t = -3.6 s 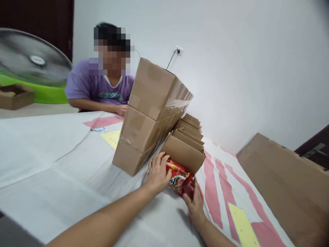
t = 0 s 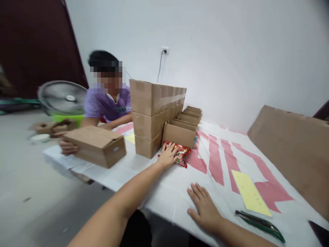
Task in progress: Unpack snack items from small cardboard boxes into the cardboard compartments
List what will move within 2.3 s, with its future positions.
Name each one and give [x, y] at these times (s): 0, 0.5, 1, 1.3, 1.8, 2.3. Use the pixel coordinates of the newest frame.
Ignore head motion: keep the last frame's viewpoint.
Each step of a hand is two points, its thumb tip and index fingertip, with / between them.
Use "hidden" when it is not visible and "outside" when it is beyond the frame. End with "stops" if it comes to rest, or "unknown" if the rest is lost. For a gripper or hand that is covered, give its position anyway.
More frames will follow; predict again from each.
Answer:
small closed cardboard box: [96, 145] [127, 157] [149, 172] [165, 182] [191, 196] [191, 196]
left hand: [178, 156]/[179, 149] [132, 136]/[128, 132] unknown
right hand: [189, 212]/[188, 190] [189, 210]/[188, 191] [190, 213]/[189, 191] [197, 198]/[203, 174] [194, 214]/[190, 181] [208, 214]/[199, 193]

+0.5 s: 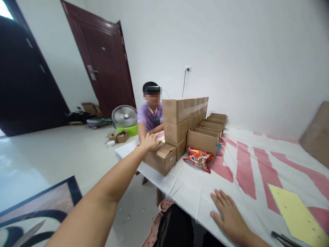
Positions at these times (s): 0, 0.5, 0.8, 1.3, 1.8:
small closed cardboard box: [160, 157] [175, 170] [188, 180] [212, 196] [211, 195]
right hand: [211, 212]/[211, 195] [212, 215]/[212, 195] [217, 198]/[224, 177] [214, 211]/[210, 181] [228, 215]/[218, 192]

